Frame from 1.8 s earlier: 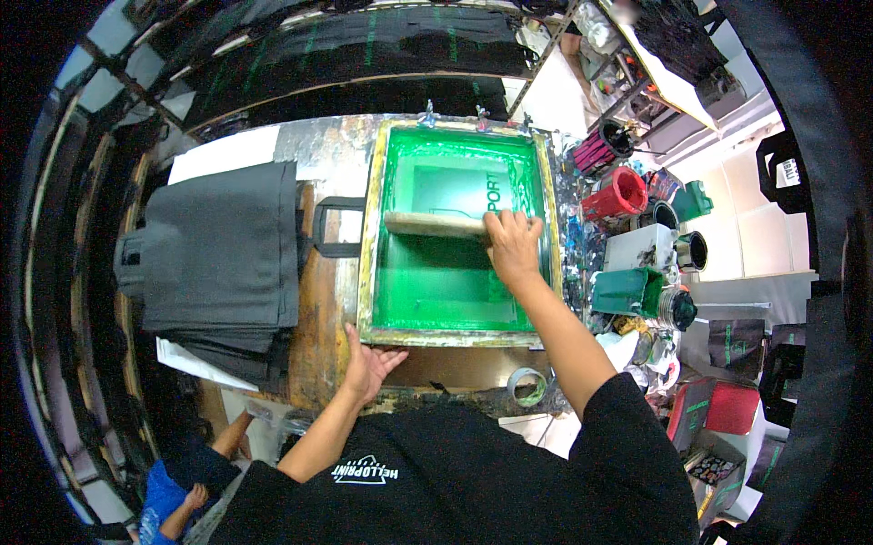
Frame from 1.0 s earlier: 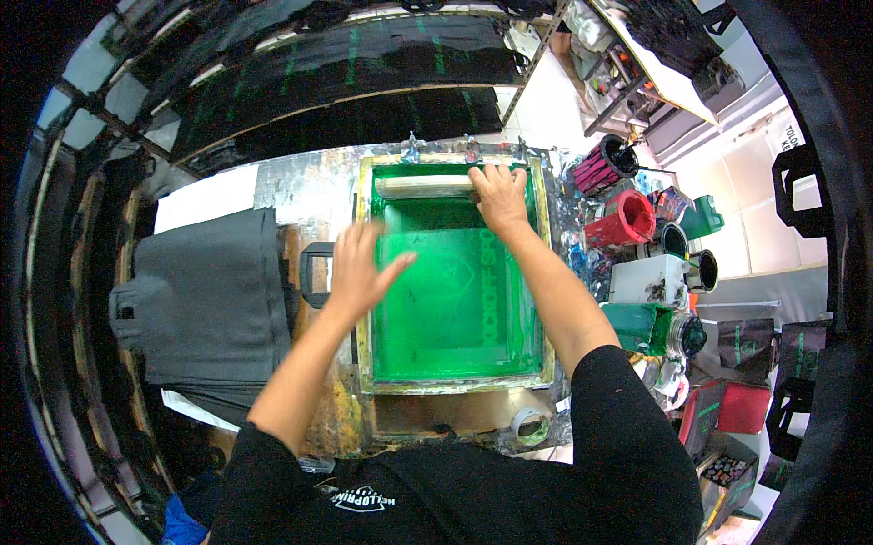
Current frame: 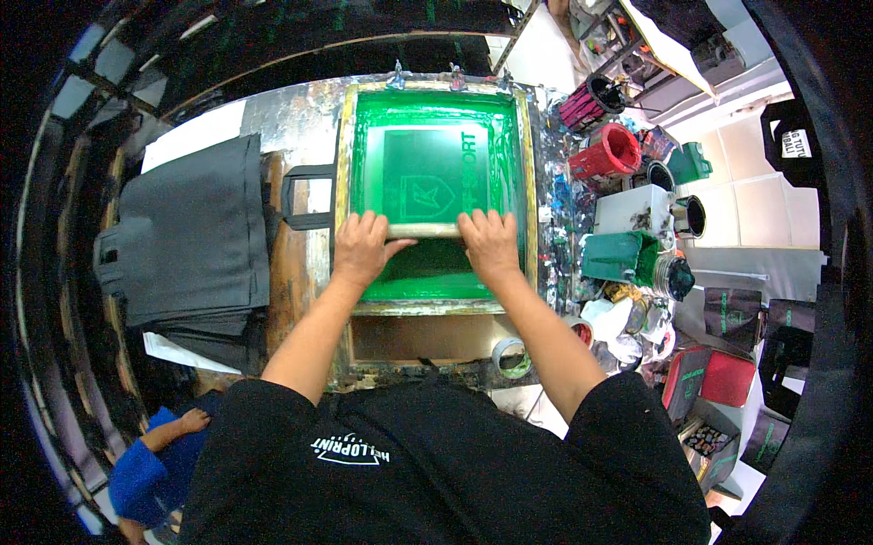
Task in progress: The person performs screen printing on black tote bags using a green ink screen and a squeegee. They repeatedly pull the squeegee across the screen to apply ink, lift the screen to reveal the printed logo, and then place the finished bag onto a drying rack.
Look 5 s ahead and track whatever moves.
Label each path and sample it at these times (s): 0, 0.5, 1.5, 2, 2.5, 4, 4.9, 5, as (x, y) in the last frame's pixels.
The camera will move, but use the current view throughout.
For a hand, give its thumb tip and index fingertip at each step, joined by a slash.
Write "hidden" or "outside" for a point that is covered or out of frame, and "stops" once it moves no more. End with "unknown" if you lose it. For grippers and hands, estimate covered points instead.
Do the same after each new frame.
wooden squeegee: (426, 230) (426, 278) (439, 111) (451, 60) (436, 57) (437, 53) (433, 50) (419, 49)
green ink screen frame: (434, 198) (434, 198) (450, 158) (453, 119) (444, 115) (451, 114) (454, 110) (439, 111)
black tote bag: (308, 198) (308, 198) (308, 198) (437, 197) (350, 225) (191, 516) hidden hidden
black tote bag: (191, 229) (191, 229) (191, 229) (191, 229) (191, 229) (191, 214) (327, 193) (361, 195)
left hand: (407, 242)/(380, 233) (408, 298)/(384, 268) (304, 195)/(233, 166) (362, 270)/(333, 258) (218, 232)/(203, 222) (249, 231)/(245, 230) (427, 196)/(415, 196) (454, 216)/(441, 204)
right hand: (469, 232)/(464, 223) (468, 281)/(464, 270) (466, 124)/(528, 105) (474, 61)/(534, 51) (474, 57)/(535, 59) (481, 58)/(540, 55) (475, 50)/(533, 57) (463, 53)/(522, 51)

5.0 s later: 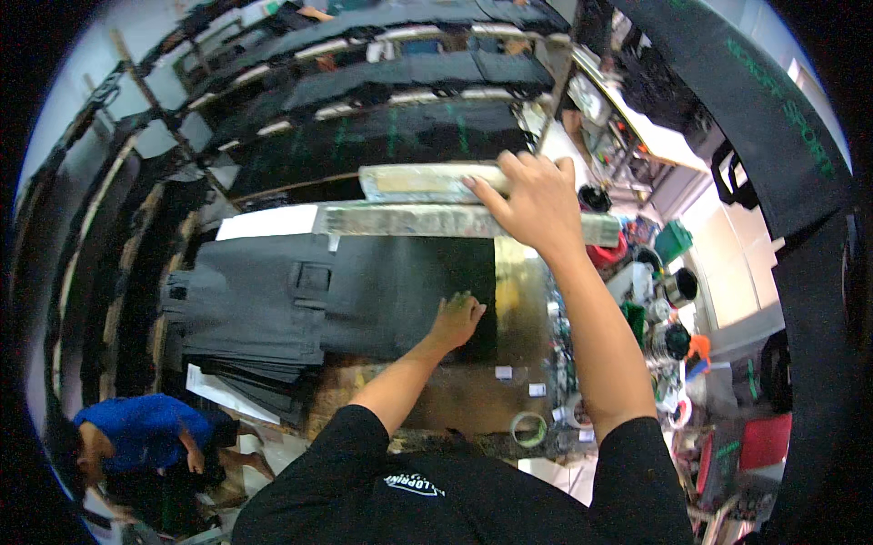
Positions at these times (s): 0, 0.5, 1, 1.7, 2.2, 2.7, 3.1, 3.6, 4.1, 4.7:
wooden squeegee: (450, 183) (466, 174) (459, 172) (459, 218) (467, 315) (462, 303) (469, 231) (466, 230) (462, 262) (458, 366)
green ink screen frame: (464, 222) (476, 215) (472, 211) (473, 251) (469, 293) (470, 300) (474, 308) (467, 297) stops
black tote bag: (409, 297) (451, 295) (468, 302) (364, 289) stops
left hand: (482, 313)/(472, 305) (485, 393)/(477, 343) (499, 410)/(495, 358) (454, 344)/(432, 310) (357, 359)/(399, 362) (361, 368)/(395, 379) (365, 366)/(402, 381) (452, 233)/(429, 216) (451, 270)/(430, 260) (443, 374)/(422, 362)
right hand: (472, 185)/(508, 180) (476, 171)/(517, 167) (479, 162)/(518, 169) (476, 225)/(512, 210) (497, 335)/(505, 303) (495, 320)/(492, 295) (491, 243)/(493, 218) (490, 243)/(487, 218) (494, 272)/(489, 255) (491, 368)/(490, 363)

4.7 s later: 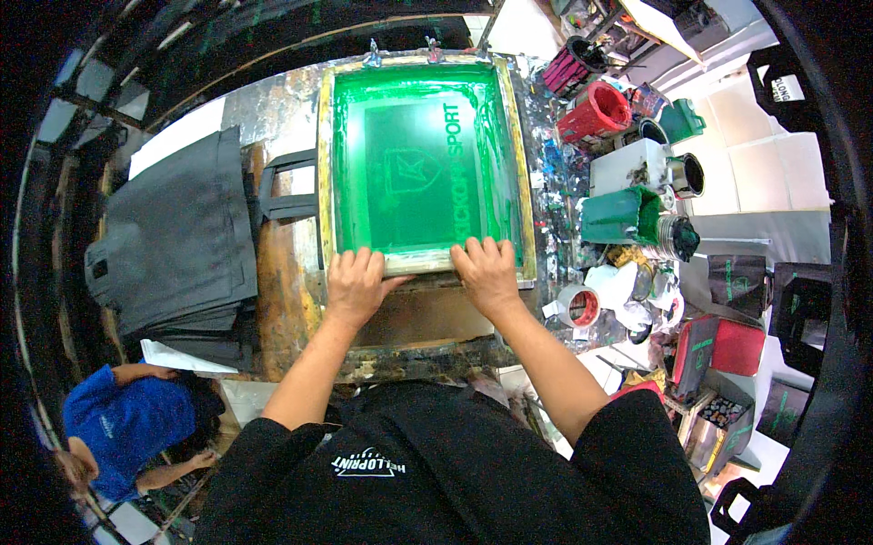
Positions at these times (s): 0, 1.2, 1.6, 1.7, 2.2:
wooden squeegee: (420, 262) (426, 173) (395, 124) (382, 103) (328, 24)
green ink screen frame: (423, 170) (401, 156) (369, 129) (356, 118) (301, 76)
black tote bag: (288, 187) (288, 187) (288, 187) (402, 188) (408, 179)
left hand: (404, 274)/(375, 265) (262, 224)/(243, 204) (308, 206)/(286, 202) (335, 235)/(298, 224) (308, 205)/(300, 210)
right hand: (462, 260)/(461, 254) (426, 184)/(465, 147) unknown

